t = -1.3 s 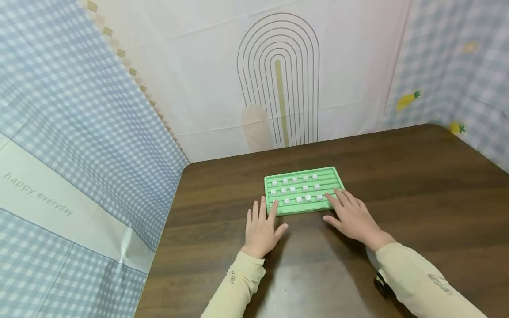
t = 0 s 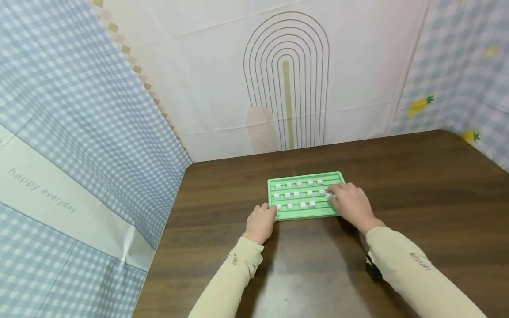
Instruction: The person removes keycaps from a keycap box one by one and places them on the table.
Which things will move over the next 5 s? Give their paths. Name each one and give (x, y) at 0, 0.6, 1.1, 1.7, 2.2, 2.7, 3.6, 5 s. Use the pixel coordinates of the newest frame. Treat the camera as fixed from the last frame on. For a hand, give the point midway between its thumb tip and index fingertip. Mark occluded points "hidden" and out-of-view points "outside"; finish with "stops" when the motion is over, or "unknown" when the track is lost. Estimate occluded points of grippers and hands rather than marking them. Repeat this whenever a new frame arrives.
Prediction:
white keycap: (328, 194) (371, 204) stops
white keycap: (312, 203) (312, 203) (312, 203) (313, 203) (375, 192) (384, 206) stops
white keycap: (303, 204) (303, 204) (303, 204) (303, 204) (303, 204) (303, 204) (301, 204) (394, 206)
right hand: (330, 195) (372, 205) (328, 198) (312, 202) (373, 194) (381, 203) (301, 204) (391, 203)

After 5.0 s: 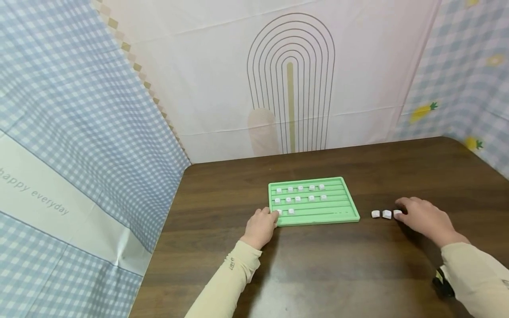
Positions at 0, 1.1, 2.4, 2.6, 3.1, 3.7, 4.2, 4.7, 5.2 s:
white keycap: (291, 210) (290, 211) (390, 214) (408, 214) stops
white keycap: (280, 212) (280, 212) (280, 212) (280, 212) (280, 211) (305, 194) (419, 203) (420, 209) (421, 215)
right hand: (394, 209) (290, 211) (393, 203) (347, 197) (280, 210) (305, 195) (417, 202) (404, 200) (323, 196)

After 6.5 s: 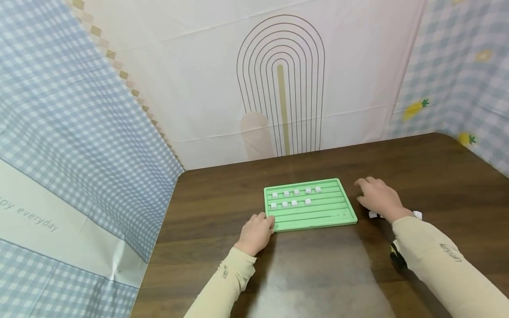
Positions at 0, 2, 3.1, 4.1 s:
right hand: (355, 192) (368, 196) (294, 201) (367, 187)

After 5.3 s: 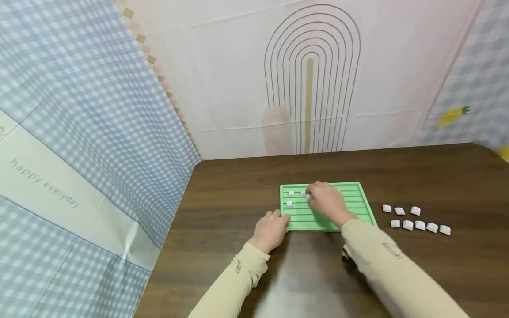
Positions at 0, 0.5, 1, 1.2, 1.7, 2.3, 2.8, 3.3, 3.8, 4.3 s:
white keycap: (308, 195) (353, 201) (404, 208) (430, 211) stops
white keycap: (289, 204) (289, 204) (289, 204) (289, 204) (290, 203) (317, 192) (439, 203) (440, 208) (441, 214) (441, 214)

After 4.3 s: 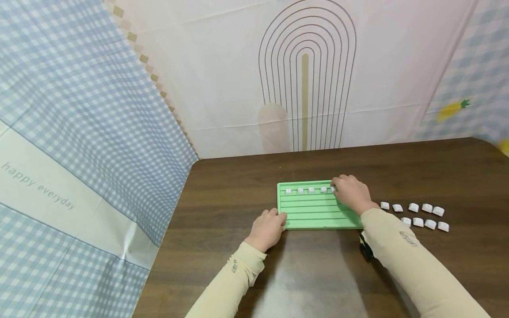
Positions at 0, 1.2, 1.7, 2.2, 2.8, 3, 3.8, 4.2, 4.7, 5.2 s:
white keycap: (333, 189) hidden (380, 195) stops
white keycap: (324, 190) hidden (322, 189) (331, 184) (392, 193) stops
white keycap: (311, 189) (311, 189) (311, 189) (311, 189) (311, 189) (311, 189) (311, 191) (322, 184) (355, 189) (390, 195)
right hand: (335, 188) (353, 181) (321, 190) (331, 183) (390, 192) (385, 185) (311, 191) (325, 183) unknown

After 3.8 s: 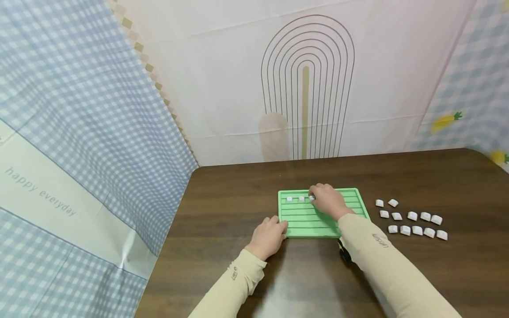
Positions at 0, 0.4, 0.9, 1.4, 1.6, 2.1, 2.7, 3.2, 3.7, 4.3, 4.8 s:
white keycap: (312, 198) (323, 191) (354, 196) (389, 202) (407, 204) stops
white keycap: (301, 199) (301, 199) (301, 199) (301, 199) (301, 199) (302, 198) (325, 183) (416, 197) (417, 200) (419, 204) (419, 204)
white keycap: (289, 199) (289, 199) (289, 199) (289, 199) (289, 199) (289, 199) (289, 199) (289, 199) (289, 199) (289, 198) (308, 186)
right hand: (311, 198) (325, 190) unknown

